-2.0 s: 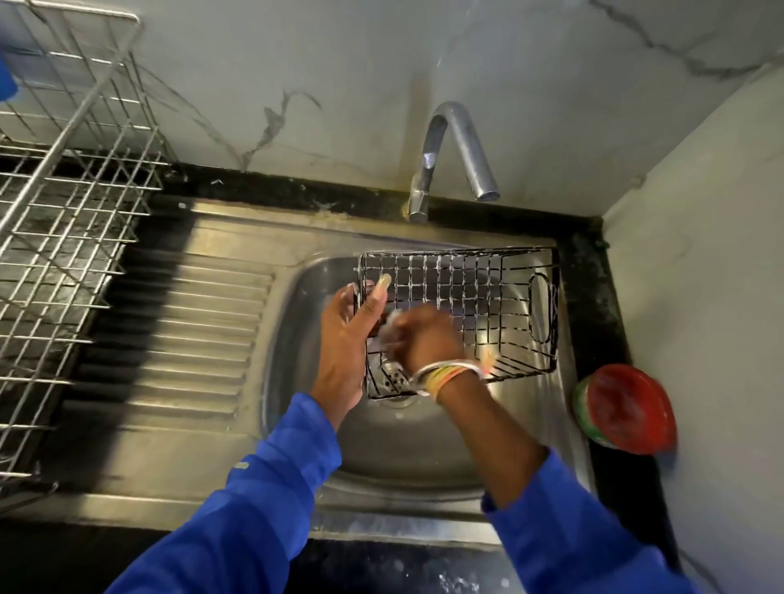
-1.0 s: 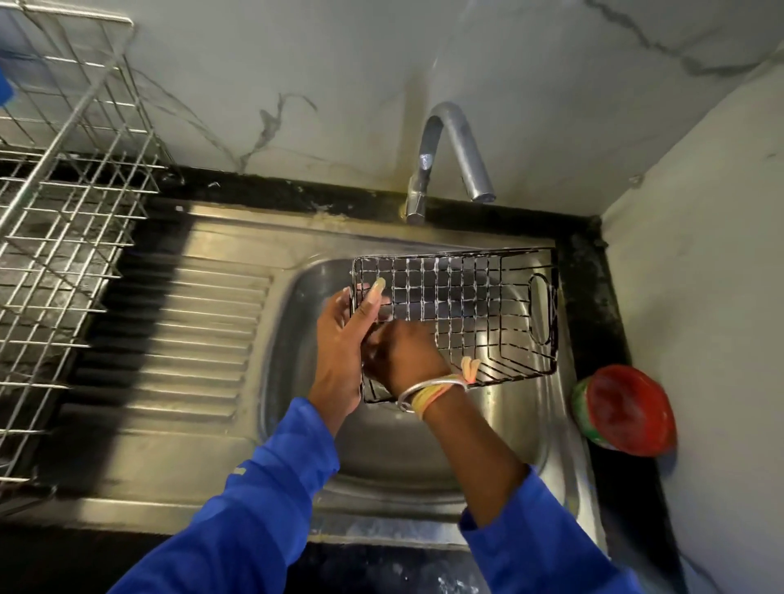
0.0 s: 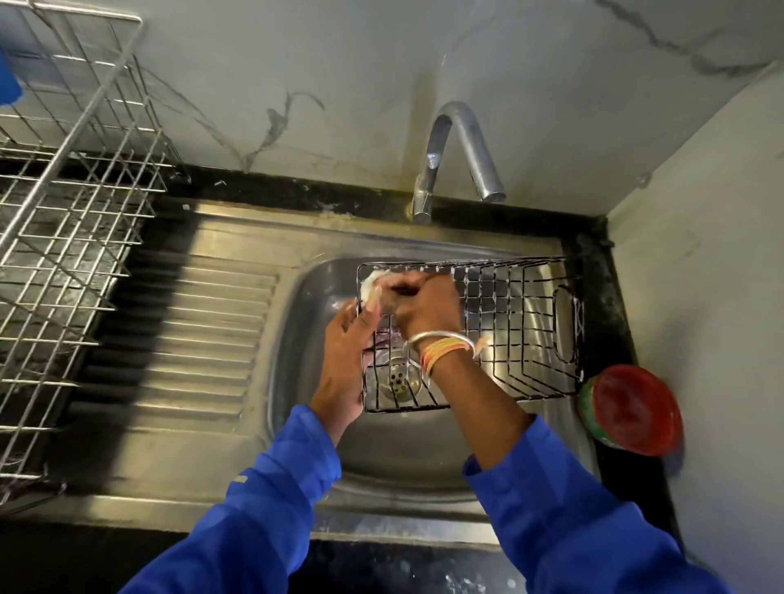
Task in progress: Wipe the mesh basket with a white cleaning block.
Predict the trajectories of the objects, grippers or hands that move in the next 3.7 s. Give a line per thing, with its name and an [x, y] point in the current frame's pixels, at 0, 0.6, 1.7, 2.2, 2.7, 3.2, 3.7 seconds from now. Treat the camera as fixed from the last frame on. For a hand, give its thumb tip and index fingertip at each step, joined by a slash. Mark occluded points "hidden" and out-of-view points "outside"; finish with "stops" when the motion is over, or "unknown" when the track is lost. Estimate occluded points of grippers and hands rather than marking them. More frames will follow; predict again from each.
black wire mesh basket: [472, 333] [442, 324] [413, 334] [416, 331] [424, 345] [414, 339] [397, 341]
white cleaning block: [375, 289] [351, 366] [454, 354] [457, 358] [450, 382] [505, 327] [441, 310]
left hand: [378, 299]/[394, 305] [357, 291]/[369, 312] [377, 294]/[345, 270] [385, 294]/[347, 269] [383, 316]/[358, 285] [401, 367]/[388, 304] [392, 368]/[382, 298]
right hand: [380, 307]/[381, 304] [364, 355]/[358, 357] [461, 350]/[460, 345] [468, 362]/[465, 360] [455, 375]/[459, 376] [508, 310]/[499, 310] [444, 320]/[437, 297]

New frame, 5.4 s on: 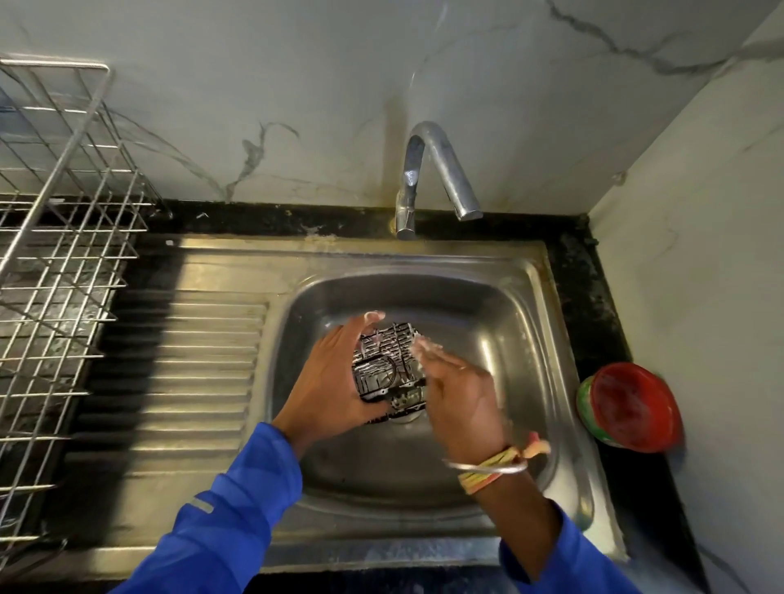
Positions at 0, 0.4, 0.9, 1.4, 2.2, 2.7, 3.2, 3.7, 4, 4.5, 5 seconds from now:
black wire mesh basket: [390, 370] [382, 382] [381, 384] [395, 390] [391, 389] [400, 378] [392, 381] [412, 376] [395, 379] [398, 385] [390, 397]
white cleaning block: [420, 349] [405, 358] [406, 342] [426, 347] [414, 344] [404, 348] [416, 347] [466, 345] [462, 356] [458, 352] [472, 365]
left hand: [397, 402]/[382, 316] [415, 416]/[400, 328] [363, 387]/[364, 323] [359, 406]/[365, 340] [367, 407]/[365, 339] [363, 396]/[351, 334] [352, 389]/[345, 330] [353, 381]/[356, 315] [332, 382]/[320, 329] [331, 391]/[329, 330] [319, 391]/[313, 340]
right hand: [433, 383]/[411, 353] [418, 389]/[400, 362] [416, 352]/[412, 324] [449, 354]/[430, 332] [436, 363]/[409, 342] [411, 350]/[394, 330] [435, 353]/[424, 346] [471, 330]/[459, 321] [460, 351]/[455, 357] [456, 345]/[446, 339] [473, 362]/[460, 355]

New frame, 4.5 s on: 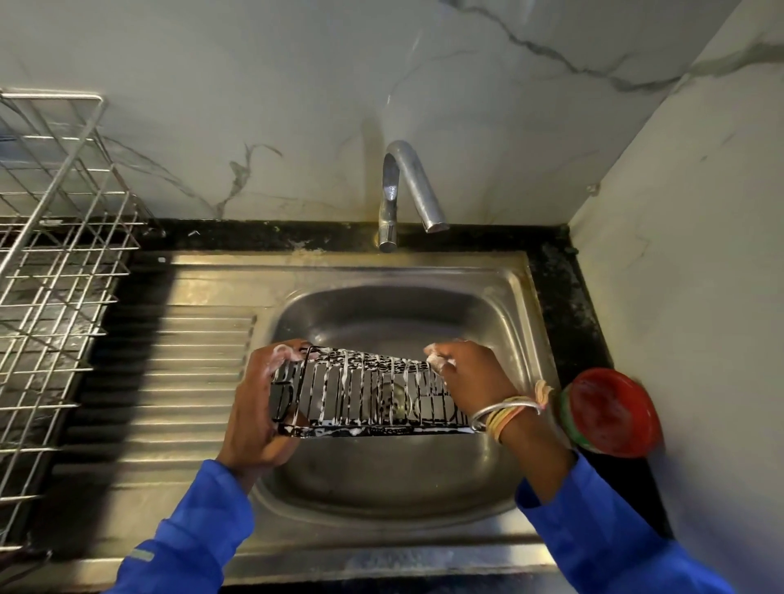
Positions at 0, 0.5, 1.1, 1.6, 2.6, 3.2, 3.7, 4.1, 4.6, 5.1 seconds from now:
black wire mesh basket: [371, 392] [365, 404] [368, 394] [362, 390] [365, 376] [374, 376] [365, 386] [362, 389] [371, 389] [359, 406]
white cleaning block: [436, 360] [452, 373] [443, 366] [444, 392] [410, 379] [386, 375] [397, 371] [387, 362] [394, 377] [383, 348]
left hand: [306, 399]/[304, 339] [295, 399]/[290, 350] [286, 403]/[305, 337] [286, 406]/[303, 338] [298, 397]/[299, 332] [333, 393]/[331, 333] [369, 404]/[347, 338] [401, 413]/[368, 342] [407, 428]/[366, 333] [378, 388]/[363, 340]
right hand: [434, 353]/[425, 348] [453, 370]/[440, 363] [453, 371]/[440, 356] [457, 399]/[440, 385] [421, 386]/[415, 377] [382, 384]/[374, 377] [408, 359]/[402, 346] [391, 374]/[384, 367] [398, 387]/[385, 379] [398, 350]/[381, 334]

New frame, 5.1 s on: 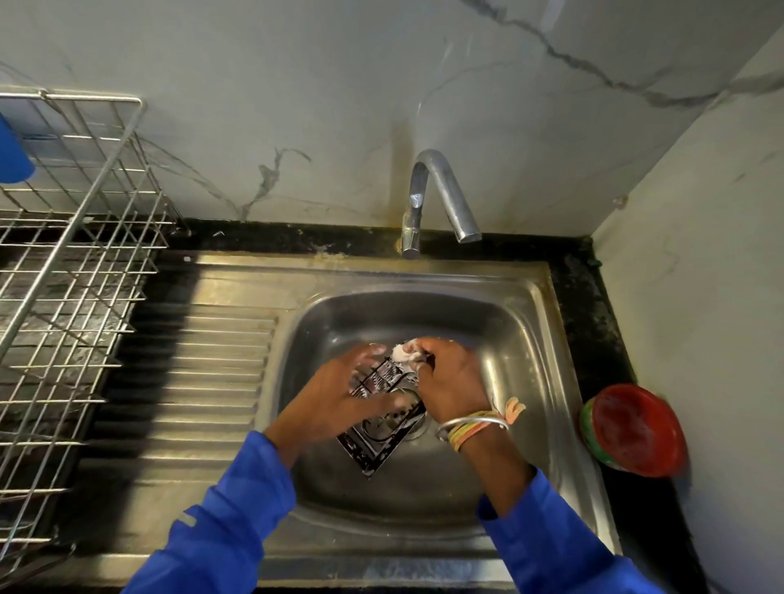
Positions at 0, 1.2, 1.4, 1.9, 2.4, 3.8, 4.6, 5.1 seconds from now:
black wire mesh basket: [382, 413] [400, 401] [402, 400] [407, 410] [399, 414] [412, 393] [417, 407] [410, 398]
white cleaning block: [407, 355] [421, 356] [420, 396] [412, 346] [414, 353] [400, 377] [437, 342] [457, 373]
left hand: [404, 397]/[387, 347] [383, 359]/[386, 348] [380, 353]/[389, 347] [377, 351]/[404, 353] [365, 349]/[392, 350] [398, 367]/[392, 343] [404, 369]/[394, 346] [391, 362]/[378, 343]
right hand: [422, 358]/[405, 342] [434, 384]/[417, 369] [442, 388]/[425, 372] [428, 362]/[416, 344] [427, 357]/[418, 342] [426, 383]/[416, 371] [445, 338]/[438, 335] [461, 374]/[454, 367]

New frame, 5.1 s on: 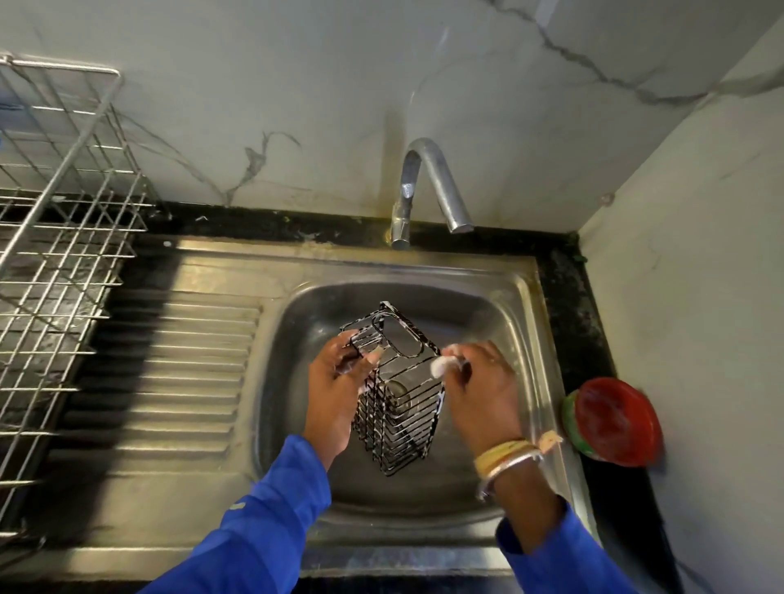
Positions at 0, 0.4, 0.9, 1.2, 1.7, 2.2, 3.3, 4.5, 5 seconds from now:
black wire mesh basket: [397, 389] [402, 391] [397, 386] [400, 393] [403, 393] [393, 387] [395, 385] [424, 353] [410, 360]
white cleaning block: [445, 365] [428, 371] [417, 361] [410, 379] [416, 401] [396, 405] [414, 354] [378, 351] [433, 346]
left hand: [379, 354]/[365, 334] [392, 362]/[373, 342] [388, 372]/[360, 353] [393, 373]/[397, 336] [410, 412]/[393, 393] [423, 351]/[385, 385] [378, 337]/[352, 374] [364, 301]/[351, 326] [349, 310]/[346, 348]
right hand: [449, 366]/[442, 359] [438, 369]/[429, 358] [430, 377]/[421, 360] [423, 384]/[415, 371] [430, 408]/[426, 394] [391, 405]/[390, 402] [423, 370]/[412, 346] [407, 369]/[393, 352] [437, 354]/[436, 343]

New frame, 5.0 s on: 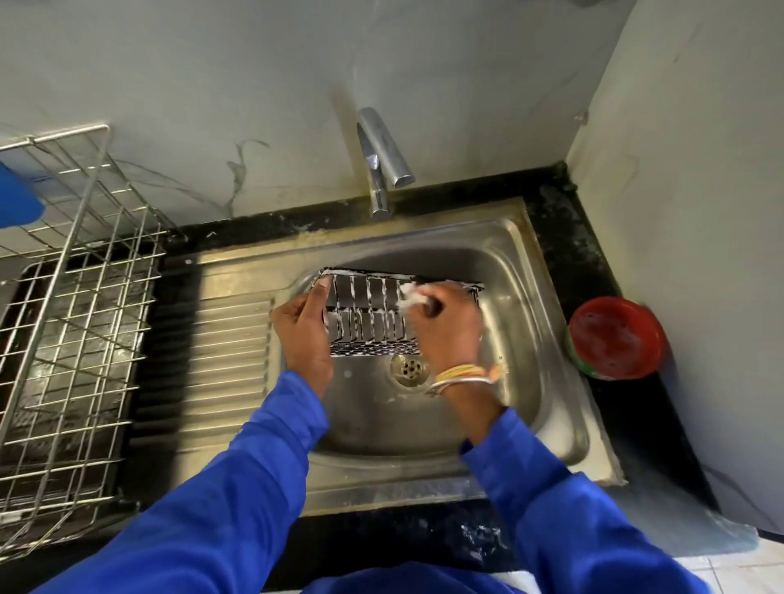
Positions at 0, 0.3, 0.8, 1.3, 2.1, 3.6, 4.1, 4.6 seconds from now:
black wire mesh basket: [392, 314] [404, 315] [395, 316] [403, 313] [389, 302] [370, 307] [370, 309] [393, 298]
white cleaning block: [410, 296] [382, 290] [371, 287] [354, 289] [394, 269] [469, 283] [433, 275] [478, 247]
left hand: [330, 280]/[329, 312] [336, 285]/[327, 320] [325, 284]/[315, 319] [334, 280]/[337, 297] [320, 273]/[320, 311] [284, 284]/[278, 315] [297, 294]/[308, 304] [324, 286]/[333, 293]
right hand: [415, 303]/[413, 293] [387, 305]/[387, 296] [376, 296]/[375, 290] [367, 298]/[360, 285] [396, 295]/[384, 264] [479, 288]/[474, 276] [442, 294]/[434, 272] [483, 260]/[482, 236]

